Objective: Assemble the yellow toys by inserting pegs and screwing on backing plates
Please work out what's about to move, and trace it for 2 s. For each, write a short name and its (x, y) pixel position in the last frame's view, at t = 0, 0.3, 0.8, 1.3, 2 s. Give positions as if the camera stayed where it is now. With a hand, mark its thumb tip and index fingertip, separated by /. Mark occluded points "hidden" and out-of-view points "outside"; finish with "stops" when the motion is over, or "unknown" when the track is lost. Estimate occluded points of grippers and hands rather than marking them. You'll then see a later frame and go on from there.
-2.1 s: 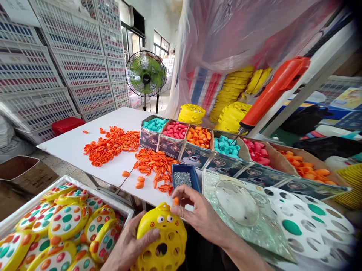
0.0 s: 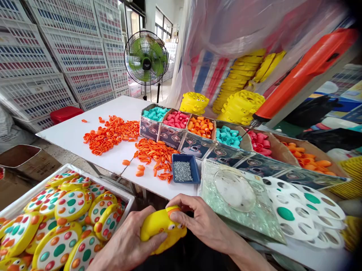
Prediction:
yellow duck-shaped toy body: (163, 228) (164, 228) (166, 248) (165, 251) (186, 239)
small orange crest piece: (173, 210) (172, 211) (172, 212) (173, 218) (185, 221)
left hand: (165, 235)/(156, 234) (167, 232)/(157, 234) (165, 238)/(160, 233) (164, 236)/(157, 224) (171, 238)/(171, 225)
right hand: (169, 216)/(167, 215) (171, 212)/(169, 216) (174, 217)/(166, 214) (176, 223)/(166, 217) (197, 233)/(183, 213)

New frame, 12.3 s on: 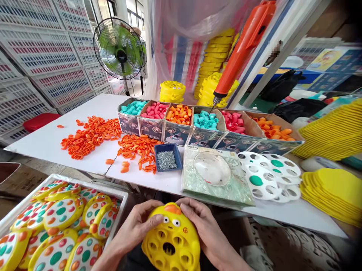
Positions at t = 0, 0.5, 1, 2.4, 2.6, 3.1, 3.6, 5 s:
yellow duck-shaped toy body: (170, 241) (168, 235) (172, 238) (118, 215) (115, 213) (117, 213) (115, 212) (121, 216)
small orange crest piece: (173, 209) (164, 199) (168, 199) (112, 185) (110, 185) (111, 186) (109, 185) (115, 185)
orange beak piece: hidden hidden hidden hidden hidden (125, 149) (120, 143) (115, 189)
left hand: (164, 214)/(167, 210) (156, 202)/(160, 206) (165, 209)/(166, 203) (108, 202)/(114, 191) (106, 200)/(112, 190) (106, 201)/(110, 192) (105, 201)/(110, 191) (115, 202)/(120, 191)
right hand: (181, 205)/(176, 206) (177, 220)/(174, 202) (183, 218)/(178, 205) (129, 157)/(127, 157) (125, 155)/(124, 157) (123, 152)/(121, 151) (115, 145)/(116, 143) (121, 187)/(112, 188)

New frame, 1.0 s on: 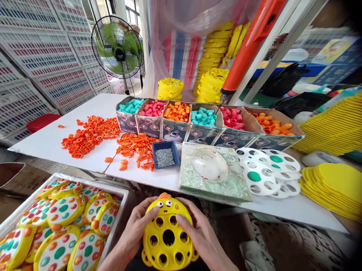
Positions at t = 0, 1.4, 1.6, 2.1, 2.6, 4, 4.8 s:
yellow duck-shaped toy body: (168, 233) (116, 211) (113, 209) (116, 209) (113, 209) (118, 212) (119, 215)
small orange crest piece: (165, 196) (110, 183) (108, 183) (109, 184) (107, 182) (112, 182) (116, 184)
orange beak piece: hidden hidden hidden (123, 148) (117, 141) (112, 186) (114, 195)
left hand: (161, 206)/(163, 199) (106, 198)/(112, 188) (104, 197)/(110, 188) (104, 198)/(109, 189) (103, 198)/(109, 188) (112, 198)/(118, 188) (115, 199)/(120, 191)
right hand: (178, 214)/(175, 201) (128, 156)/(125, 155) (124, 153)/(123, 155) (122, 150)/(120, 150) (112, 143)/(114, 141) (118, 184)/(109, 186) (120, 196)/(111, 196)

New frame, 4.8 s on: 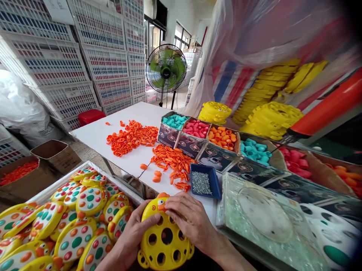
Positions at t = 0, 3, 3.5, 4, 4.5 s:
yellow duck-shaped toy body: (165, 233) hidden hidden (202, 220) (218, 226)
small orange crest piece: (163, 196) hidden hidden (201, 185) (213, 190)
orange beak piece: (162, 208) hidden hidden (206, 199) (220, 208)
white perforated disc with green centre: (334, 253) (324, 241) outside (237, 239) (236, 252)
right hand: (167, 212)/(161, 209) outside outside (269, 261)/(251, 242) (254, 268)/(240, 242)

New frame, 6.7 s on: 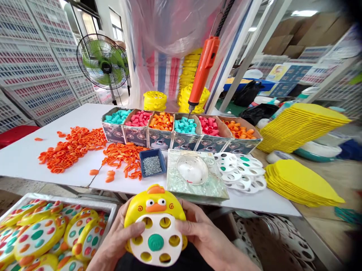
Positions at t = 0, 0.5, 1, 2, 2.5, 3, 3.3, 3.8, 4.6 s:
yellow duck-shaped toy body: (156, 227) (162, 203) (160, 203) (157, 203) (158, 200) (145, 200) (117, 221) (103, 234) (103, 234)
small orange crest piece: (156, 190) (163, 172) (160, 173) (159, 171) (158, 169) (161, 171) (142, 199) (126, 224) (125, 226)
orange beak piece: (156, 208) (162, 183) (157, 182) (158, 180) (159, 180) (156, 180) (135, 206) (120, 229) (120, 229)
white perforated disc with green centre: (156, 242) (161, 211) (154, 208) (155, 207) (157, 206) (143, 203) (113, 224) (100, 236) (101, 235)
left hand: (148, 221)/(150, 198) (166, 233)/(151, 184) (162, 225)/(155, 186) (158, 224)/(137, 179) (146, 208)/(144, 184) (129, 201)/(129, 186) (101, 211)/(102, 200) (97, 217)/(99, 211) (97, 217)/(101, 212)
right hand: (174, 226)/(166, 203) (178, 196)/(175, 192) (172, 200)/(169, 194) (177, 199)/(173, 190) (176, 196)/(173, 187) (163, 207)/(160, 198) (145, 197)/(148, 186) (108, 186)/(103, 185) (108, 184)/(106, 184)

